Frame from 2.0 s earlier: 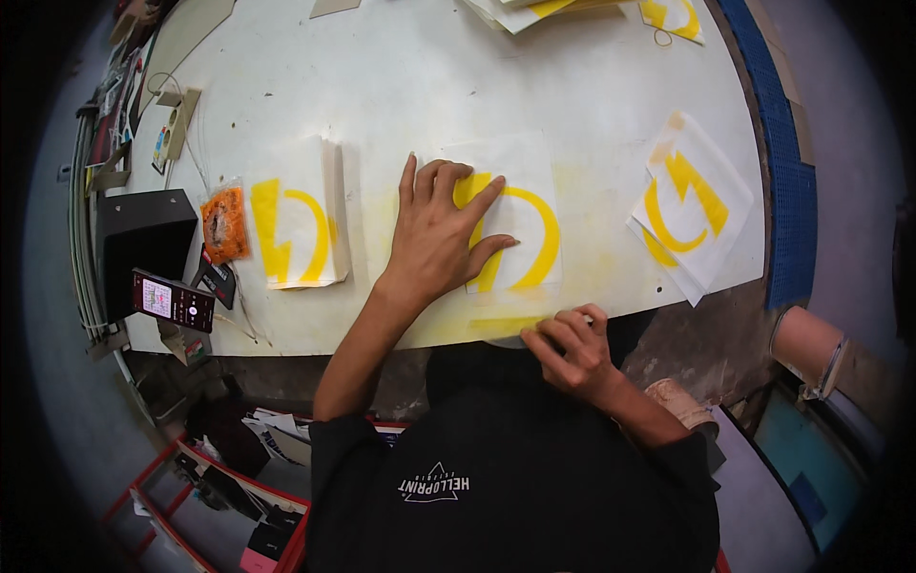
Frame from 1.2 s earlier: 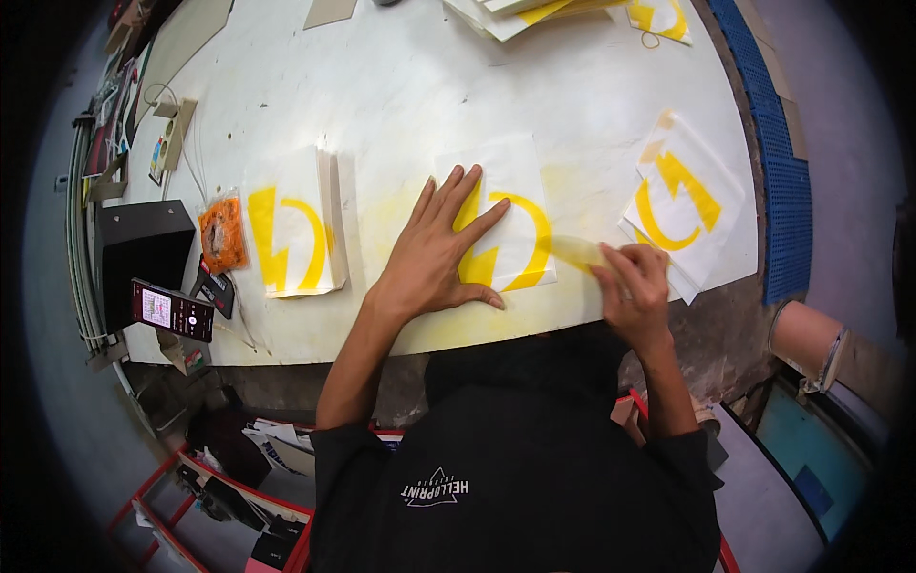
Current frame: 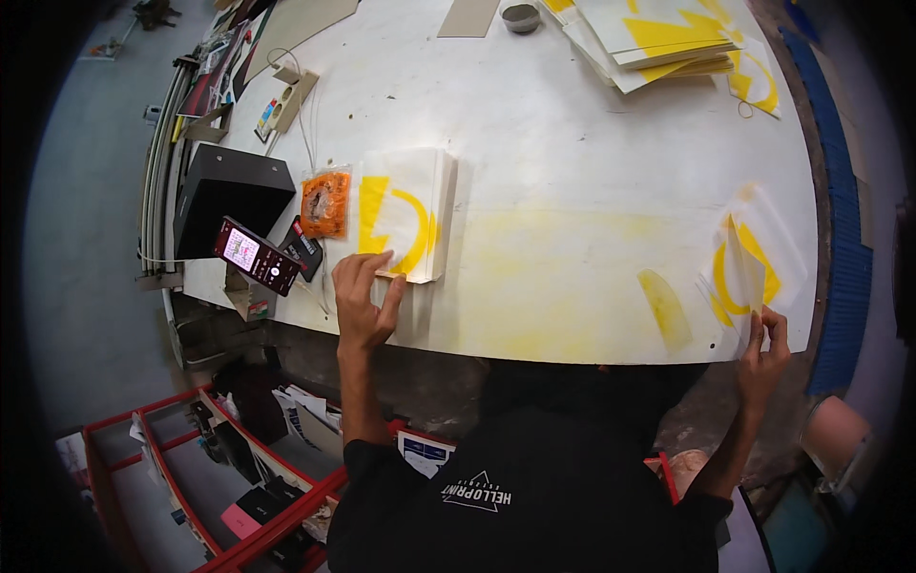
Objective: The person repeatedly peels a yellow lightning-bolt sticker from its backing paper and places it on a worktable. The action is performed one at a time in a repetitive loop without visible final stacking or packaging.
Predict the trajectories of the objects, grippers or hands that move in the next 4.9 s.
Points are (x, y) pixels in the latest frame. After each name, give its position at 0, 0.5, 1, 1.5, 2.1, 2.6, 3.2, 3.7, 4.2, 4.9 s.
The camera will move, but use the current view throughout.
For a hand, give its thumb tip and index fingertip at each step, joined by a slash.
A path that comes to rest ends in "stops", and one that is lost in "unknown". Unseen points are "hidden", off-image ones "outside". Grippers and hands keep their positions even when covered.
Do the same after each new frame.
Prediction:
white paper bag with yellow lightning logo: (750, 265) (576, 277) (603, 295) (593, 295) (585, 307) (580, 290) (584, 263) (584, 258) (588, 222) (585, 165)
left hand: (398, 278)/(391, 260) (525, 261)/(532, 247) (513, 259)/(538, 264) (524, 269)/(541, 261) (541, 286)/(540, 263) (548, 273)/(547, 242) (541, 242)/(523, 208) (528, 240)/(533, 226) (527, 189)/(548, 185) (557, 198)/(535, 162)
right hand: (753, 321)/(757, 318) (601, 329)/(606, 310) (672, 296)/(672, 299) (636, 333)/(633, 311) (631, 352)/(623, 334) (622, 336)/(614, 311) (644, 289)/(644, 283) (639, 262)/(640, 275) (647, 207)/(643, 223) (639, 193)/(647, 207)

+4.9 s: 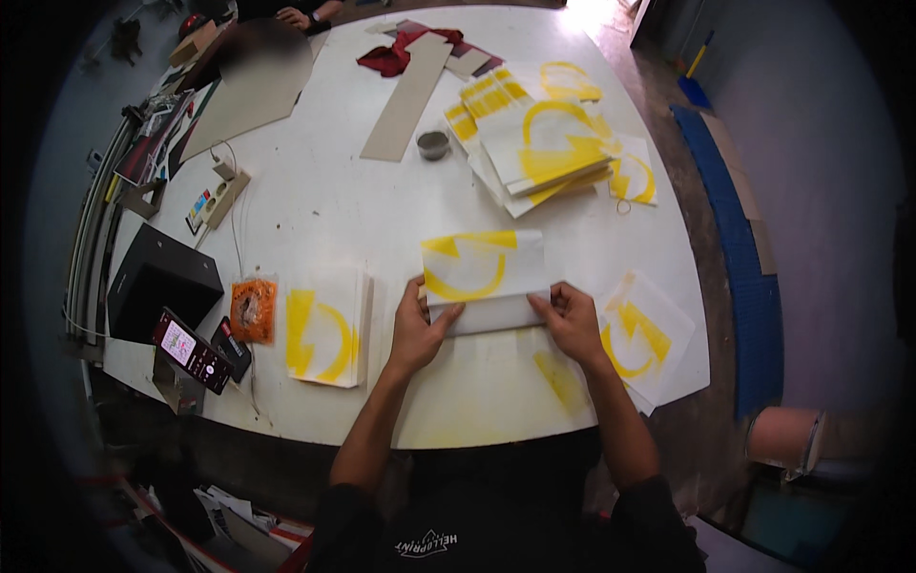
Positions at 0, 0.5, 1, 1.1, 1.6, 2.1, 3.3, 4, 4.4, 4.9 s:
white paper bag with yellow lightning logo: (484, 279) (484, 290) (482, 308) (483, 304) (519, 318) (522, 321) (517, 327) stops
left hand: (461, 308)/(441, 277) (475, 342)/(484, 324) (479, 385)/(479, 347) (480, 387)/(478, 345) (512, 414)/(507, 377) (519, 415)/(512, 383) (526, 411)/(519, 372) (526, 411)/(520, 379) (527, 410)/(520, 373) (529, 412)/(521, 371)
right hand: (531, 296)/(539, 306) (529, 304)/(541, 309) (499, 374)/(501, 350) (488, 380)/(489, 353) (479, 339)/(474, 312) (474, 349)/(473, 299) (521, 296)/(526, 291) (490, 345)/(487, 304) (474, 329)/(474, 295) (463, 322)/(494, 274)

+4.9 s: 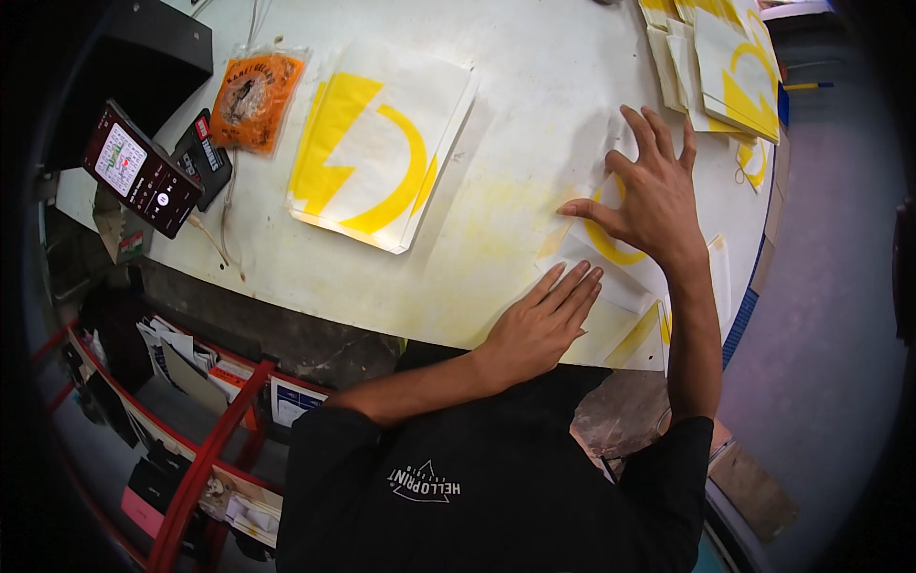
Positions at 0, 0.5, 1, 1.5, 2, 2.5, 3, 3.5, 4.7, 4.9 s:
white paper bag with yellow lightning logo: (618, 229) (623, 223) (620, 221) (617, 225) (621, 229) (624, 234) (626, 234) (628, 234) (598, 209) (601, 207)
left hand: (580, 333)/(593, 285) (580, 329)/(591, 290) (578, 331)/(587, 289) (523, 294)/(536, 258) (537, 313)/(551, 273) (549, 324)/(562, 287) (555, 314)/(564, 285) (560, 284)/(581, 222) (517, 264)/(550, 134) (553, 259)/(594, 172)
right hand: (566, 204)/(616, 165) (585, 255)/(621, 205) (566, 229)/(590, 171) (572, 220)/(586, 174) (565, 235)/(588, 186) (574, 220)/(590, 173) (581, 215)/(605, 164) (585, 211)/(603, 158) (618, 284)/(649, 245) (612, 264)/(629, 224)

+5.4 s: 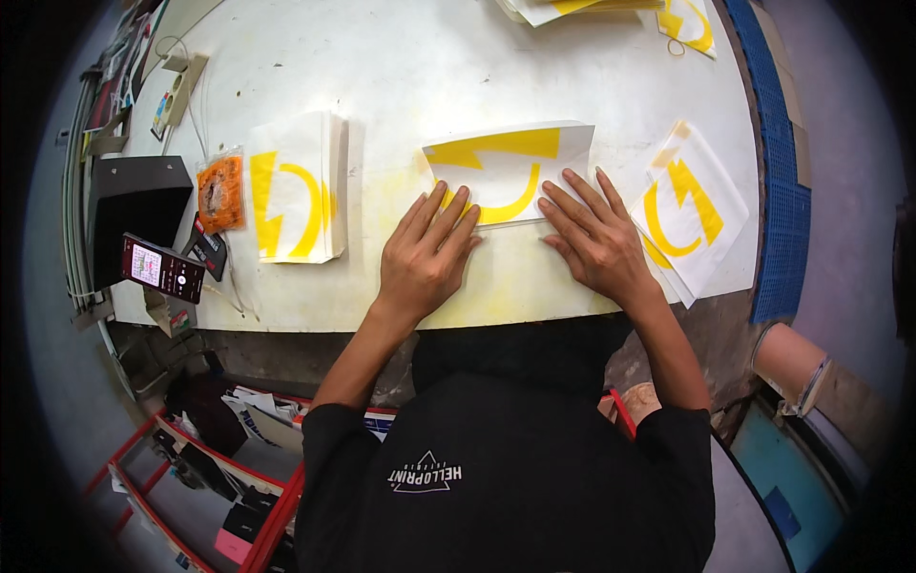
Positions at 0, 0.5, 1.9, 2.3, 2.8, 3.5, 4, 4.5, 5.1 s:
translucent yellow plastic scraper: (602, 291) (602, 291) (602, 291) (602, 291) (602, 291) (602, 291) (602, 291) (604, 266) (607, 260)
left hand: (468, 241)/(474, 211) (471, 251)/(475, 214) (486, 221)/(481, 208) (448, 230)/(451, 210) (436, 235)/(436, 215) (511, 227)/(508, 200) (503, 216)/(473, 150) (513, 228)/(467, 169) (522, 232)/(469, 175)
right hand: (547, 238)/(544, 206) (543, 248)/(545, 209) (536, 218)/(531, 202) (508, 222)/(492, 209) (587, 214)/(577, 198) (510, 158)/(496, 131) (511, 196)/(524, 146) (603, 287)/(627, 287) (618, 268)/(631, 256)

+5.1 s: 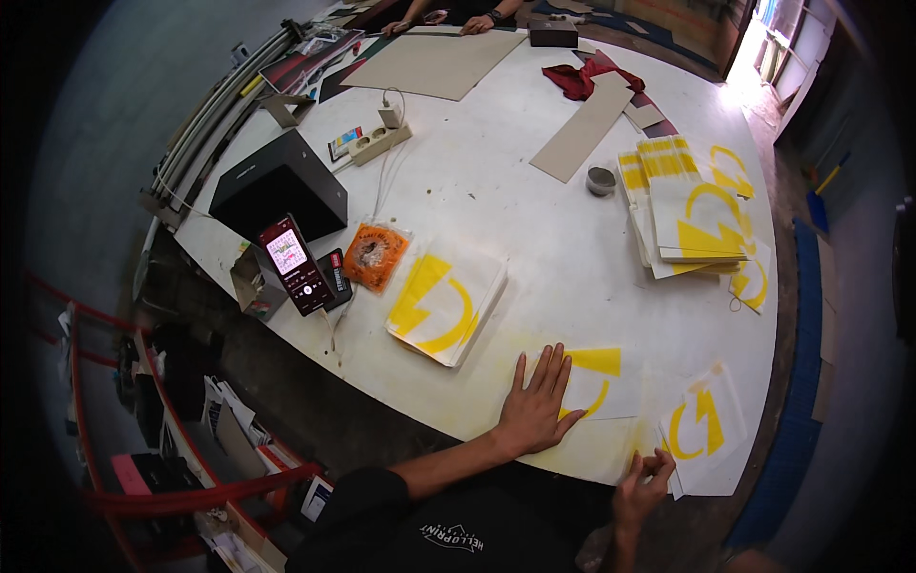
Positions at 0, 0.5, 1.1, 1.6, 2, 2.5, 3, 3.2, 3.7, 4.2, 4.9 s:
white paper bag with yellow lightning logo: (587, 381) (582, 381) (590, 388) (598, 379) (583, 382) (586, 371) (583, 376) (569, 337) (442, 295) stops
white paper bag with yellow lightning logo: (704, 423) (704, 423) (704, 423) (704, 423) (704, 423) (704, 423) (704, 418) (704, 416) (690, 421) (572, 389) (592, 391)
translucent yellow plastic scraper: (631, 448) (611, 388) (654, 348) (563, 404) (562, 457) (590, 417) (634, 469) stops
left hand: (581, 411)/(564, 358) (576, 411)/(557, 357) (581, 425)/(567, 373) (612, 346)/(611, 357) (572, 396)/(596, 363) (566, 422)/(597, 380) (572, 435)/(593, 415) (532, 341)/(536, 339) (414, 348)/(426, 335) (539, 370)/(543, 361) (542, 335)/(551, 342)
right hand: (634, 459)/(647, 452) (598, 401)/(603, 384) (633, 356)/(640, 341) (548, 415)/(544, 405) (557, 482)/(556, 468) (579, 424)/(579, 413) (651, 457)/(674, 444) (675, 463)/(689, 447) (683, 455)/(684, 451) (565, 441)/(576, 424) (648, 409)/(647, 413)

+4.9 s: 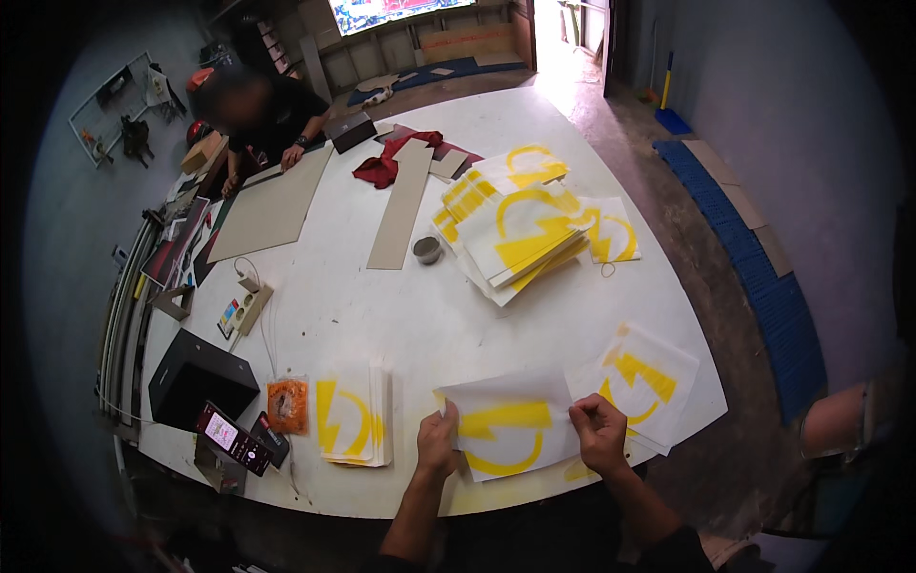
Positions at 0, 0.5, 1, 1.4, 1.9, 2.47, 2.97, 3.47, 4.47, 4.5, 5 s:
white paper bag with yellow lightning logo: (508, 424) (497, 436) (499, 433) (504, 426) (502, 414) (510, 410) (497, 379) (497, 369) (494, 381) (503, 381) (524, 391)
left hand: (447, 402)/(462, 402) (439, 405)/(464, 409) (453, 418)/(464, 405) (467, 428)/(467, 409) (454, 407)/(438, 390) (466, 408)/(467, 406) (458, 377)/(463, 356) (487, 413)/(469, 390) (508, 447)/(496, 411) (512, 447)/(500, 412) (500, 467)/(478, 430)
right hand: (569, 408)/(572, 411) (545, 444)/(540, 428) (545, 445)/(536, 433) (552, 444)/(543, 433) (556, 426)/(556, 419) (555, 397)/(559, 403) (536, 414)/(530, 383) (529, 381)/(542, 360) (542, 427)/(550, 408) (545, 427)/(553, 409) (518, 413)/(508, 396)

